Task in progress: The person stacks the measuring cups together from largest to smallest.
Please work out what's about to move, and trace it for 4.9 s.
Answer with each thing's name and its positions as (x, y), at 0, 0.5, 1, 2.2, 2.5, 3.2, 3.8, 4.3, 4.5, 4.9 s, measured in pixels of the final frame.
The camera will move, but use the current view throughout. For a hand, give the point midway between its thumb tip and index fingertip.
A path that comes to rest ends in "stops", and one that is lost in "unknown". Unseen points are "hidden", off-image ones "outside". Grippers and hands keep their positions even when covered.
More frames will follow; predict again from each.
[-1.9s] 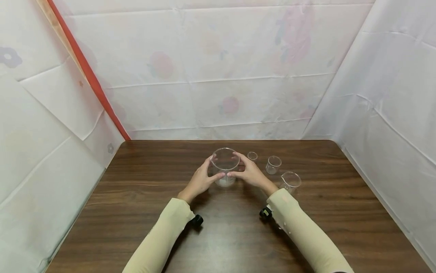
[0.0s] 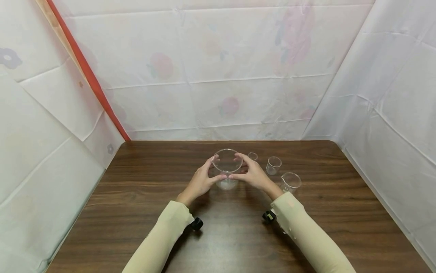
largest glass beaker: (228, 168) (228, 170) (229, 172) (234, 185) (236, 188) (237, 192) stops
left hand: (217, 166) (217, 168) (219, 169) (224, 184) (226, 187) (227, 192) stops
right hand: (226, 165) (227, 167) (228, 169) (233, 185) (235, 187) (237, 192) stops

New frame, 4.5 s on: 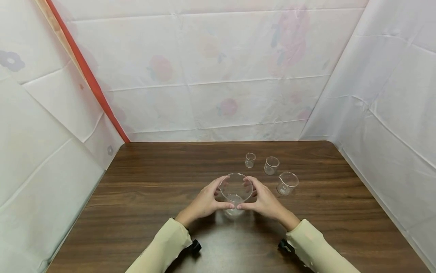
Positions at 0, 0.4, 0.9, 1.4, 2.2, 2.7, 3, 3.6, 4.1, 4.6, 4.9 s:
right hand: (234, 193) (236, 193) (242, 183) (248, 176) (261, 171) (269, 170) (272, 170) (275, 173) (277, 177) (280, 179) (280, 179)

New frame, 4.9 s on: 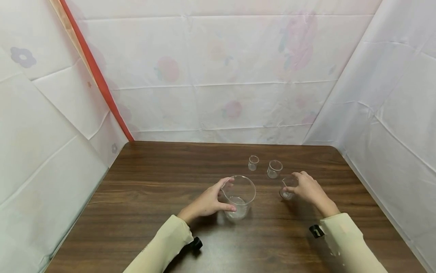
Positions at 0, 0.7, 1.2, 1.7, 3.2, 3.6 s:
second-largest glass beaker: (290, 188) (289, 188) (289, 188) (289, 187) (287, 179) (287, 178)
right hand: (283, 183) (283, 183) (282, 184) (282, 184) (281, 172) (281, 171)

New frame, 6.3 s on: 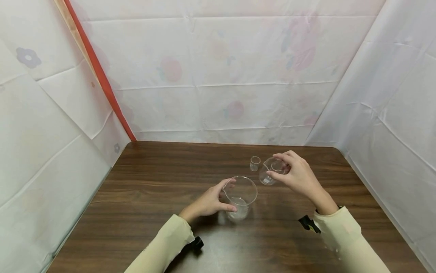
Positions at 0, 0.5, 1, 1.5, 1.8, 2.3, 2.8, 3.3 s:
second-largest glass beaker: (272, 171) (268, 171) (264, 173) (259, 174) (257, 176) (252, 177) (248, 179) (245, 184)
right hand: (265, 166) (260, 167) (255, 168) (250, 170) (246, 171) (242, 173) (238, 176) (235, 180)

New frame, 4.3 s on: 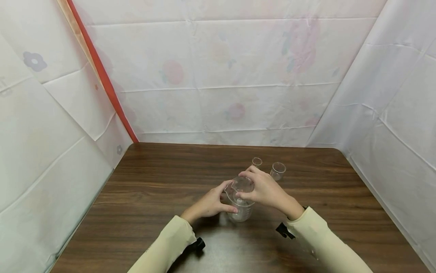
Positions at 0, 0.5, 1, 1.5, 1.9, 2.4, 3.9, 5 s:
second-largest glass beaker: (242, 191) (241, 193) (240, 194) (239, 196) (239, 197) (238, 198) (238, 201) (238, 203)
right hand: (232, 187) (231, 189) (231, 192) (231, 193) (230, 195) (229, 196) (228, 200) (226, 198)

